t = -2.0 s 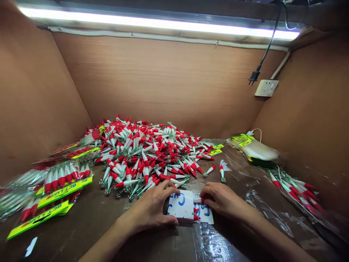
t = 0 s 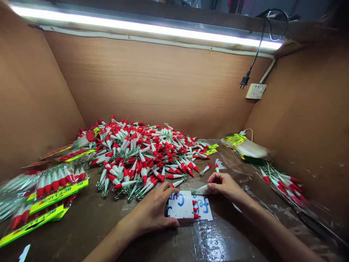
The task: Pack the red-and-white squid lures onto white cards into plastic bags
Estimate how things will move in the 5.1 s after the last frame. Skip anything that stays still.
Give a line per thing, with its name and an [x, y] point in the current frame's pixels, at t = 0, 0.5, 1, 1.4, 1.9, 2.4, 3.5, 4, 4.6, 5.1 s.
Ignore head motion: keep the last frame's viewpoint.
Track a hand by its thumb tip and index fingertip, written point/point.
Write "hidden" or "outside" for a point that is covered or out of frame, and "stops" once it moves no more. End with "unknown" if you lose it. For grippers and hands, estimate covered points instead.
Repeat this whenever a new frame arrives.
clear plastic bag with yellow header: hidden hidden hidden hidden hidden hidden hidden [201, 154] [172, 183] [145, 168]
red-and-white squid lure: [203, 188] [194, 199] hidden hidden hidden hidden hidden hidden hidden hidden
red-and-white squid lure: [206, 170] [206, 170] [206, 169] [203, 173] [202, 191] [198, 193] hidden hidden hidden hidden
left hand: [177, 227]/[181, 194] [176, 226]/[182, 195] [176, 226]/[182, 194] [175, 226]/[182, 195] [176, 218]/[184, 192] [177, 219]/[184, 195] [178, 205]/[182, 191] [171, 185]/[176, 175] [174, 186]/[170, 184] [161, 174]/[156, 165]
right hand: [207, 186]/[210, 185] [193, 198]/[191, 198] [209, 170]/[202, 169] [209, 175]/[208, 176] [207, 193]/[204, 192] [201, 194]/[198, 191] unknown

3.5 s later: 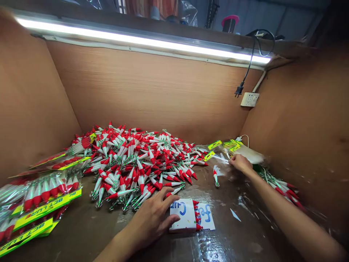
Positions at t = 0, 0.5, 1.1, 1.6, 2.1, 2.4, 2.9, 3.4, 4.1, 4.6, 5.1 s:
white folded card with blue lettering: [190, 216] [190, 216] [190, 216] [190, 216] [190, 216] [190, 216] [190, 216] [190, 216] [190, 216] [190, 216] [209, 223]
clear plastic bag with yellow header: hidden [199, 161] [170, 192] [143, 176] [175, 212] [179, 229] [193, 239] [186, 227] [155, 219] [149, 222] [150, 216]
left hand: [177, 216]/[181, 200] [170, 194]/[175, 184] [172, 195]/[169, 193] [160, 183]/[155, 174] [185, 211]/[180, 204] [193, 232]/[188, 226] [206, 243]/[198, 239] [196, 228]/[191, 223] outside/[181, 201] [161, 194]/[162, 202] [163, 198]/[168, 197]

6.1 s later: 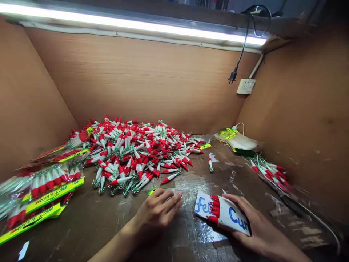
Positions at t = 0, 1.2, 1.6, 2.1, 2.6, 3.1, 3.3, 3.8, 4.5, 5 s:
white folded card with blue lettering: [222, 212] [216, 210] [200, 203] [202, 198] [194, 191] [192, 189] [190, 191] [193, 191] [164, 147] [154, 147]
clear plastic bag with yellow header: [166, 198] [159, 215] [161, 207] [159, 199] [157, 195] [161, 192] [171, 193] [162, 194] [169, 171] [168, 170]
left hand: [175, 205]/[185, 204] [179, 196]/[171, 202] [177, 194]/[178, 189] [187, 205]/[186, 204] [184, 193]/[185, 196] [193, 210]/[190, 203] [177, 205]/[178, 187] [194, 220]/[190, 175] [170, 147]/[171, 140] [164, 154]/[168, 143]
right hand: [237, 228]/[224, 197] [231, 225]/[218, 197] [217, 219]/[203, 191] [213, 213]/[202, 184] [204, 202]/[191, 175] [201, 204]/[189, 189] [203, 207]/[192, 188] [200, 209]/[190, 192] [212, 151]/[215, 141] [206, 156]/[208, 145]

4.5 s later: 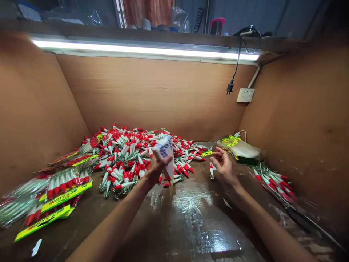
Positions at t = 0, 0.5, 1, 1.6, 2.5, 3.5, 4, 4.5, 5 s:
white folded card with blue lettering: [165, 154] [158, 154] [161, 162] [164, 171] [165, 154] [158, 157] [187, 144] [194, 182] [194, 182]
clear plastic bag with yellow header: [170, 177] [169, 176] [171, 189] [166, 196] [178, 180] [176, 185] stops
left hand: [171, 154]/[173, 147] [166, 160]/[169, 150] [166, 165]/[173, 153] [169, 172]/[179, 167] [184, 180]/[186, 174] [184, 177]/[186, 177] [184, 179]/[183, 177] [186, 180]/[186, 178] [185, 180]/[184, 175]
right hand: [212, 158]/[216, 148] [207, 163]/[209, 152] [203, 166]/[205, 155] [172, 174]/[166, 161] [180, 150]/[180, 148] [178, 151]/[177, 150] [203, 136]/[199, 138] [198, 159]/[192, 153] [191, 163]/[186, 162]

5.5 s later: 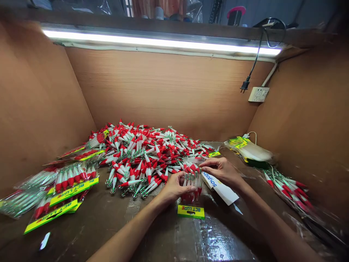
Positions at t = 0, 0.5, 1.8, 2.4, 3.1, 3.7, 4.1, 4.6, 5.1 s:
clear plastic bag with yellow header: [191, 189] [188, 192] [185, 197] [184, 189] [183, 191] [182, 208] [182, 205] [182, 208] [181, 209]
left hand: [198, 189]/[196, 179] [197, 187]/[194, 183] [195, 185]/[188, 175] [192, 181]/[186, 171] [193, 182]/[189, 181] [193, 207]/[194, 189] [190, 191]/[195, 181] [193, 190]/[195, 192] [189, 197]/[194, 191]
right hand: [202, 168]/[198, 168] [202, 170]/[199, 172] [200, 173]/[199, 175] [193, 175]/[188, 169] [193, 177]/[194, 177] [199, 185]/[200, 188] [207, 188]/[198, 187] [202, 192]/[198, 192] [200, 195]/[196, 195]

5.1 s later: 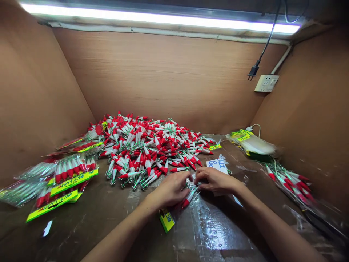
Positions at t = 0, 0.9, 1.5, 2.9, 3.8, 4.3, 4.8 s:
clear plastic bag with yellow header: [180, 200] [179, 198] [180, 193] [177, 194] [183, 198] [185, 196] [186, 208]
left hand: [188, 189]/[193, 183] [180, 193]/[189, 181] [188, 205]/[184, 179] unknown
right hand: [200, 187]/[195, 187] [196, 190]/[195, 187] [197, 186]/[194, 189] [192, 183]/[198, 190] [195, 175]/[193, 174] [190, 171]/[191, 177] [188, 174]/[193, 180]

